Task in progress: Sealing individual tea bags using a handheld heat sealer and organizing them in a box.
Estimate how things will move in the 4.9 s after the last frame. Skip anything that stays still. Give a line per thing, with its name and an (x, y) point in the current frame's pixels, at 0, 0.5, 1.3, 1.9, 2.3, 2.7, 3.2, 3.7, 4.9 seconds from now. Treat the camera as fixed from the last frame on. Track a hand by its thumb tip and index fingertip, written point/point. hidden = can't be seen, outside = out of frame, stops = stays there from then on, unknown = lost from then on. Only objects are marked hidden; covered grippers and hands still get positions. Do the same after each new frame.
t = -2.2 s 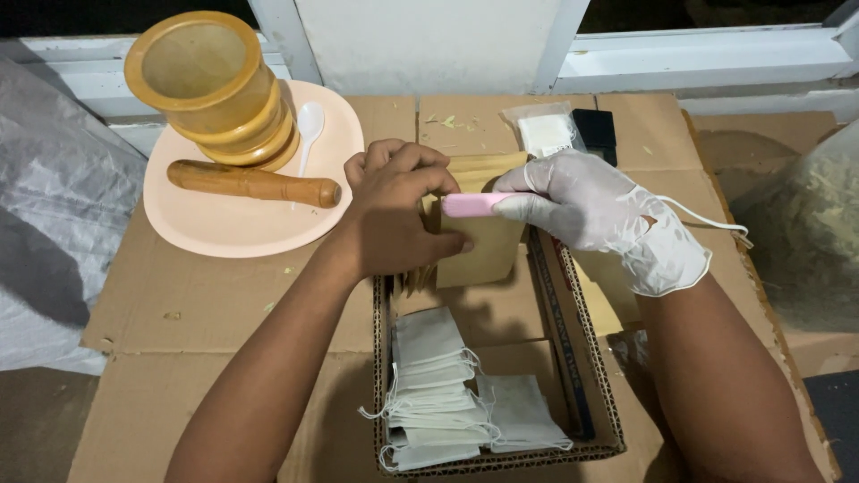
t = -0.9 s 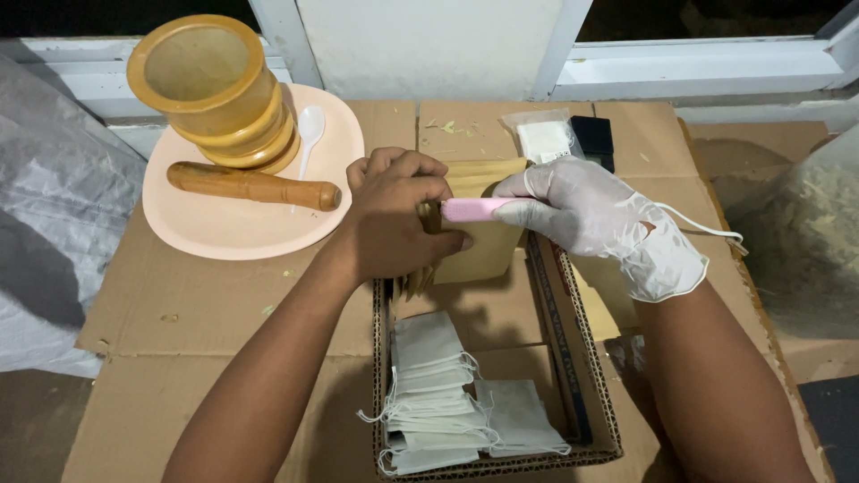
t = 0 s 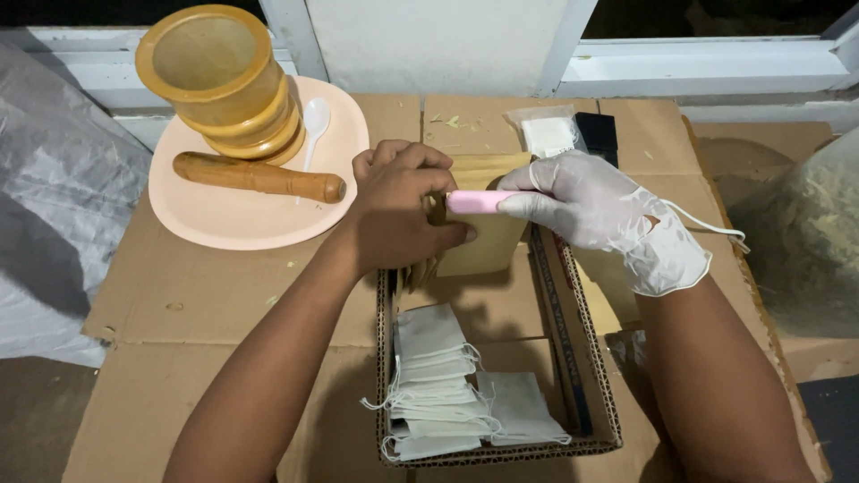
left hand: (473, 230)/(452, 211) (474, 227)/(455, 209) (474, 228)/(455, 210) (482, 211)/(451, 212) stops

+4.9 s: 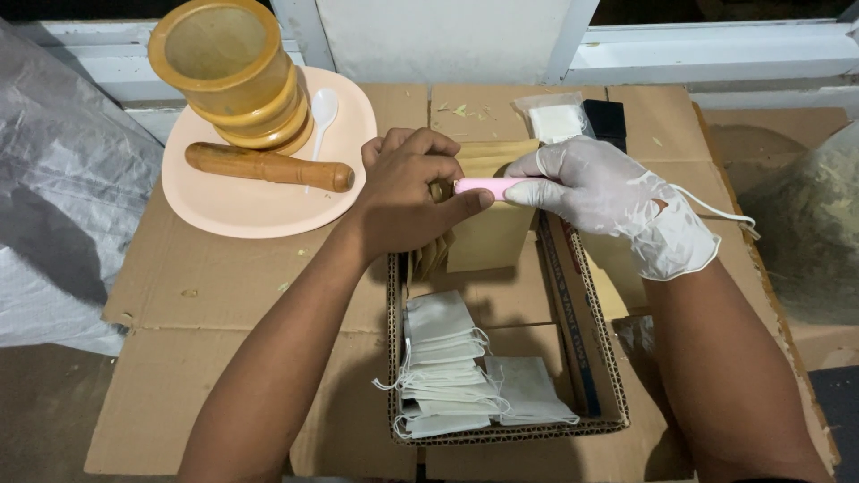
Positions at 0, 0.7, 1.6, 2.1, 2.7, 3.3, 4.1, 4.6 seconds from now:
brown paper tea packet: (489, 233) (488, 232) (490, 232) (489, 233) (489, 231) (489, 232) (498, 219) (497, 218)
left hand: (491, 197)/(457, 201) (493, 197)/(457, 199) (472, 247)/(471, 173) (424, 289)/(456, 158) (471, 267)/(463, 146) (472, 257)/(468, 156) (474, 203)/(475, 183) (467, 207)/(473, 179)
right hand: (508, 194)/(498, 195) (507, 196)/(497, 193) (509, 196)/(498, 191) (504, 193)/(502, 202) (504, 194)/(509, 208) (504, 194)/(503, 203) (523, 189)/(514, 187) (522, 191)/(510, 183)

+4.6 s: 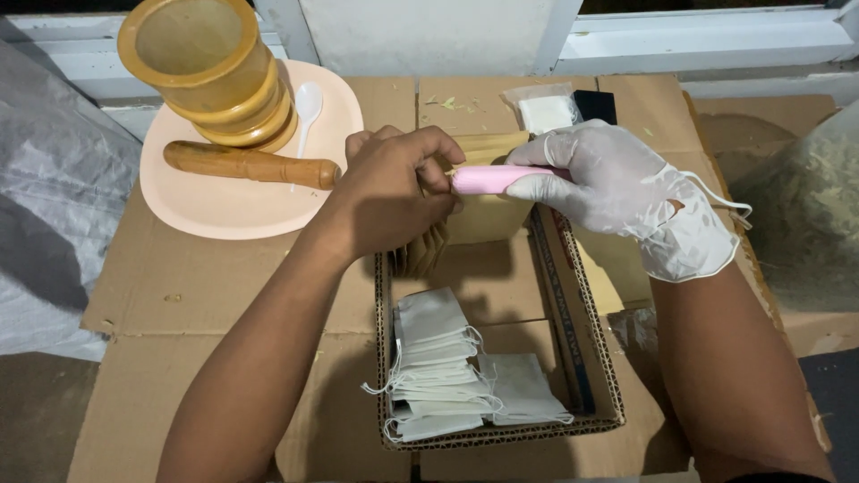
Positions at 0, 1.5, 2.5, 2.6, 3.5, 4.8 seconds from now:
left hand: (457, 203)/(462, 174) (446, 210)/(461, 182) (449, 194)/(460, 163) (448, 197)/(459, 168) (452, 201)/(458, 174) (444, 197)/(456, 152)
right hand: (511, 185)/(500, 178) (503, 190)/(494, 179) (505, 179)/(497, 156) (502, 182)/(492, 159) (499, 188)/(488, 166) (500, 177)/(495, 150)

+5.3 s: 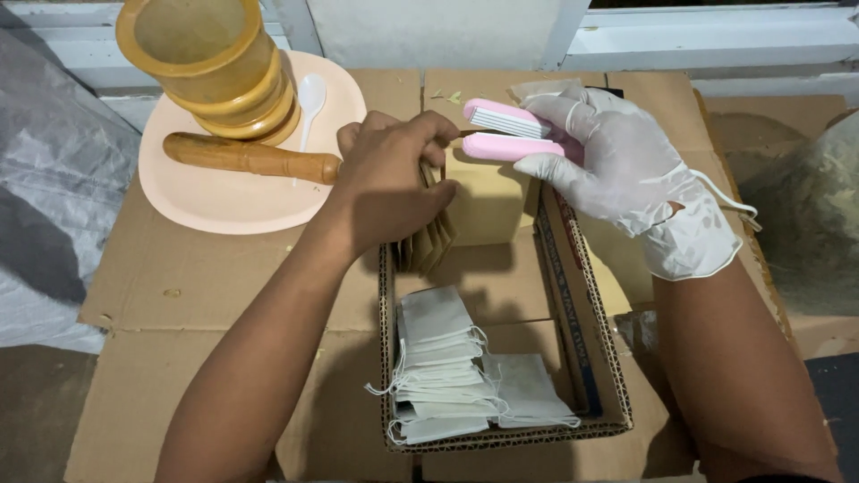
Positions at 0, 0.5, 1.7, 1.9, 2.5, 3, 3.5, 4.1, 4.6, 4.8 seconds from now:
pink handheld heat sealer: (521, 141) (538, 151) (620, 180) (699, 201) (766, 219) (741, 219) (731, 234) (715, 255) stops
left hand: (455, 187)/(457, 141) (440, 129)/(467, 94) (537, 168)/(538, 169) (617, 209)/(611, 195) (752, 272)/(728, 176) (724, 284)/(706, 195) (670, 211)/(641, 132) (462, 199)/(463, 118) (453, 211)/(467, 130) (454, 214)/(470, 133)
right hand: (523, 166)/(529, 103) (531, 181)/(529, 115) (575, 204)/(572, 136) (644, 224)/(649, 147) (701, 252)/(738, 253) (670, 223)/(713, 225) (623, 219)/(627, 174) (476, 209)/(481, 131) (486, 195)/(490, 162) (485, 200)/(480, 142)

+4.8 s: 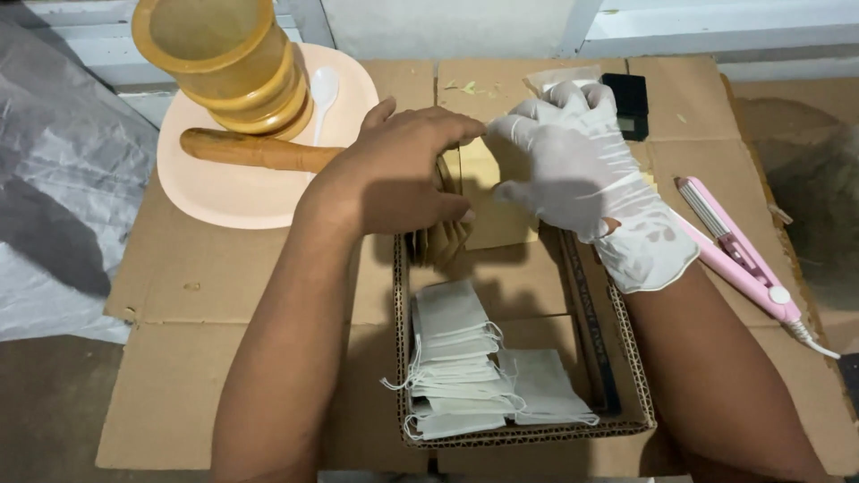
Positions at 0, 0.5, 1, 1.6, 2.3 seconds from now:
brown paper tea packet: (491, 196) (498, 210) (515, 184) (507, 186) (509, 198)
left hand: (463, 211)/(480, 127) (467, 212)/(488, 142) (472, 186)/(484, 140) (469, 166)/(469, 205) (477, 184)/(504, 168)
right hand: (495, 196)/(490, 136) (498, 193)/(495, 148) (528, 162)/(549, 154) (524, 169)/(535, 134) (537, 176)/(531, 174)

